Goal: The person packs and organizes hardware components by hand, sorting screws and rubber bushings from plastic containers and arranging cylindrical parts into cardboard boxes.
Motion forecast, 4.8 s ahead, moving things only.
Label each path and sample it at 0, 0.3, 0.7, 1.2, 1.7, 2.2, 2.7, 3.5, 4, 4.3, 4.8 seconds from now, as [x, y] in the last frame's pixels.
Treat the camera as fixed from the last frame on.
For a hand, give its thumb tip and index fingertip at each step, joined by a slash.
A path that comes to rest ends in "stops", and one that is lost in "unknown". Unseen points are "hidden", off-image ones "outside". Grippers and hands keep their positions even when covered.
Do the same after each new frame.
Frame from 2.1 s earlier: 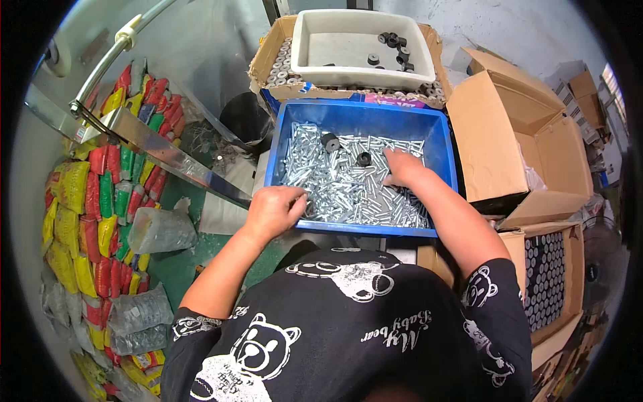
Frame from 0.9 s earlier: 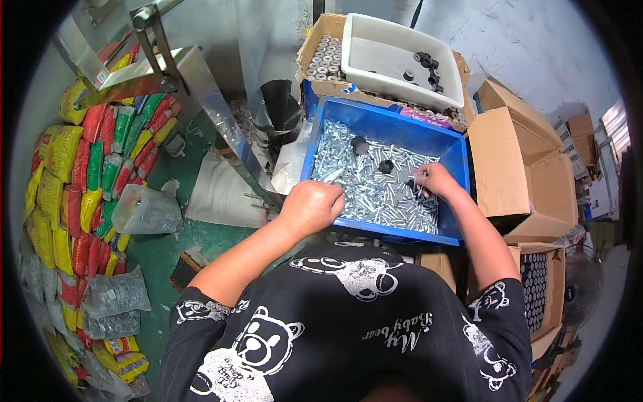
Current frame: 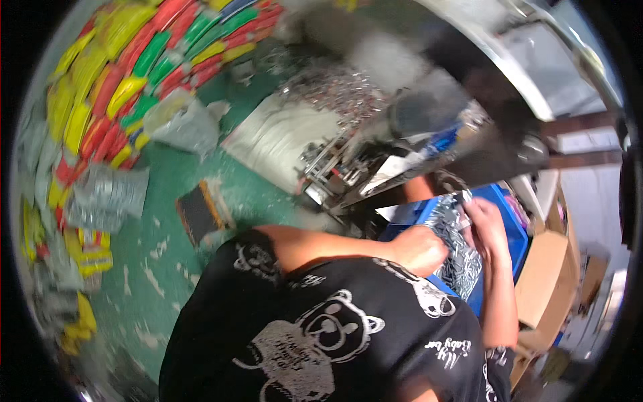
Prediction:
dark grey cylindrical bushing: [459, 200] [459, 200] [459, 200] [459, 200] [459, 200] [457, 195] [488, 203] hidden hidden hidden hidden
bunch of silver screws: [465, 199] [430, 132] hidden hidden hidden hidden hidden hidden hidden hidden hidden
left hand: [435, 263]/[431, 257] [431, 258]/[425, 256] [423, 243]/[420, 236] [420, 240]/[415, 236] [425, 245]/[417, 243] [429, 254]/[421, 251] [429, 254]/[422, 252] [408, 264]/[408, 256] [415, 269]/[417, 261] [416, 269]/[419, 260] [401, 269]/[406, 259]
right hand: [464, 203]/[462, 216] [442, 123]/[434, 119] [513, 259]/[508, 250] [499, 341]/[505, 339] [529, 356]/[527, 356] [448, 207]/[457, 192] [497, 200]/[491, 195] [532, 161]/[534, 158] [535, 168]/[537, 168] [534, 170]/[534, 168] [537, 157]/[544, 156]

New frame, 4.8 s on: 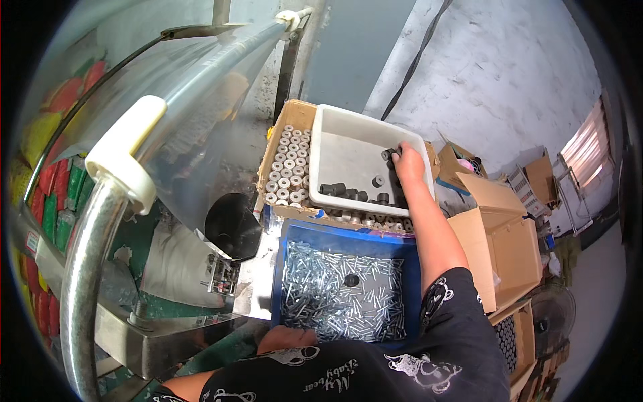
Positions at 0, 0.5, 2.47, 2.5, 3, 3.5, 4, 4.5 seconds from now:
left hand: [306, 352]/[306, 342] [312, 348]/[311, 338] [303, 322]/[297, 319] [303, 323]/[297, 319] [308, 326]/[305, 321] [201, 370]/[201, 368] [198, 379]/[199, 380] [205, 376]/[206, 376]
right hand: [395, 154]/[402, 147] [388, 164]/[395, 151] [357, 308]/[346, 289] [361, 308]/[351, 289] [363, 333]/[361, 317] [386, 295]/[388, 289] [398, 281]/[402, 275] [402, 276]/[410, 271]

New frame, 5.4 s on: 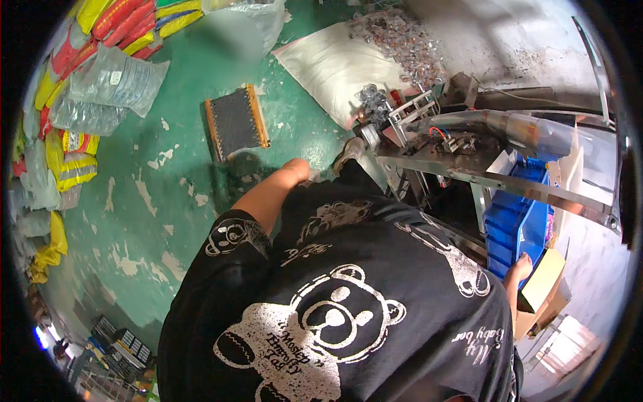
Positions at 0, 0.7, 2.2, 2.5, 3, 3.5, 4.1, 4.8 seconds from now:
left hand: [306, 175]/[303, 176] [303, 166]/[299, 167] [306, 165]/[300, 164] [304, 168]/[298, 167] [298, 171]/[291, 168] [310, 170]/[306, 165] [375, 207]/[370, 205] [406, 222]/[403, 220]
right hand: [524, 253]/[524, 253] [523, 252]/[522, 252] [520, 251]/[518, 250] [520, 250]/[518, 250] [519, 244]/[519, 244] [481, 284]/[483, 277] [342, 327]/[339, 322] [349, 253]/[349, 249]

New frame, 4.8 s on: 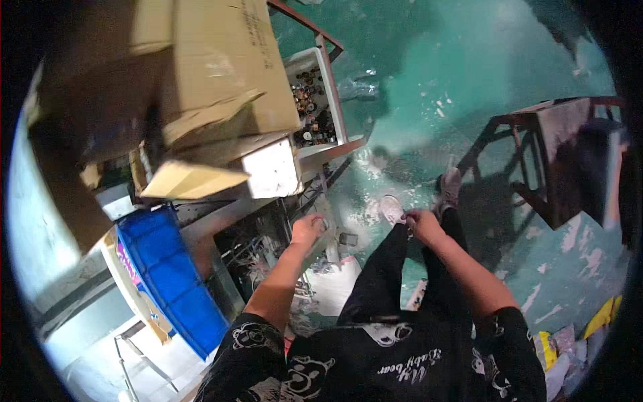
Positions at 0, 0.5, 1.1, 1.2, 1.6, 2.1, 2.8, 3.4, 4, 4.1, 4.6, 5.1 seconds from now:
black round hollow cap: hidden hidden hidden hidden hidden hidden hidden hidden [290, 120] [297, 121] [299, 130] [303, 145]
left hand: [318, 220]/[321, 217] [301, 156]/[299, 152] [297, 141]/[291, 130] [301, 142]/[293, 131] [305, 139]/[298, 129] [312, 127]/[307, 122] [303, 131]/[302, 123] [300, 121]/[291, 112] [297, 120]/[292, 117] [294, 121]/[293, 117] [296, 130]/[295, 121] [305, 149]/[303, 139]
right hand: [407, 220]/[404, 219] [402, 224]/[396, 224] [396, 212]/[392, 211] [394, 212]/[389, 212] [392, 213]/[388, 213] [389, 212]/[387, 213] [390, 214]/[385, 214] [391, 216]/[387, 217] [390, 216]/[385, 217] [390, 217]/[386, 218] [386, 219]/[382, 220] [384, 217]/[379, 217]

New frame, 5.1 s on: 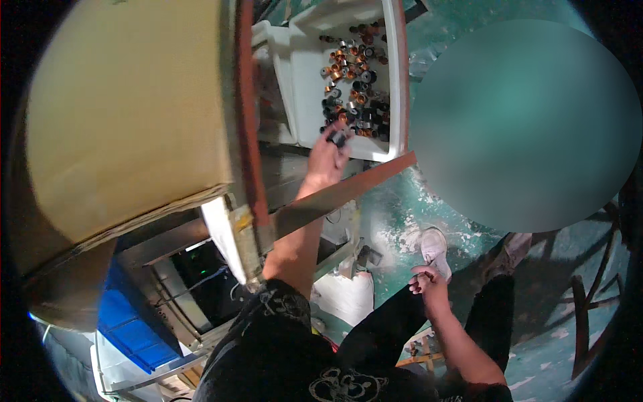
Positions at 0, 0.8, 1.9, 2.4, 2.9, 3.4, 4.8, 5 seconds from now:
black round hollow cap: [338, 138] [368, 400] hidden hidden hidden hidden hidden hidden
left hand: [340, 145]/[341, 128] outside/[333, 382] [111, 233]/[115, 229] unknown
right hand: [420, 275]/[414, 271] outside/[366, 384] unknown

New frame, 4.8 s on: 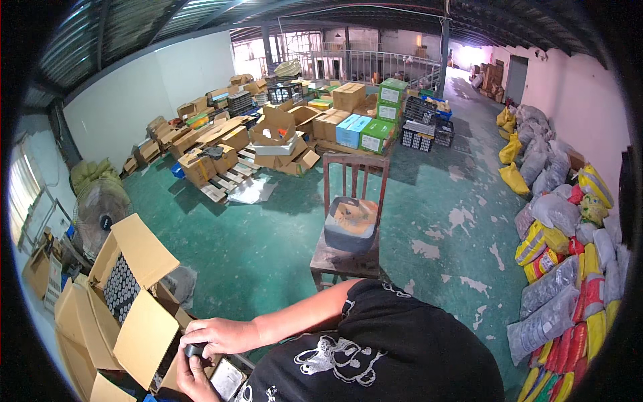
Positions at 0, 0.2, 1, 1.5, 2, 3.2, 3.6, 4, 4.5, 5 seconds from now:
small black bushing insert: [192, 351] [192, 343] outside hidden hidden outside outside outside hidden hidden
black round hollow cap: [194, 349] [194, 342] outside hidden hidden outside outside outside hidden hidden
left hand: [189, 354]/[181, 341] [194, 350]/[182, 338] outside outside outside outside outside outside outside outside
right hand: [208, 355]/[183, 342] [207, 347]/[183, 333] [244, 322]/[228, 325] [217, 365]/[215, 371] outside outside outside outside unknown

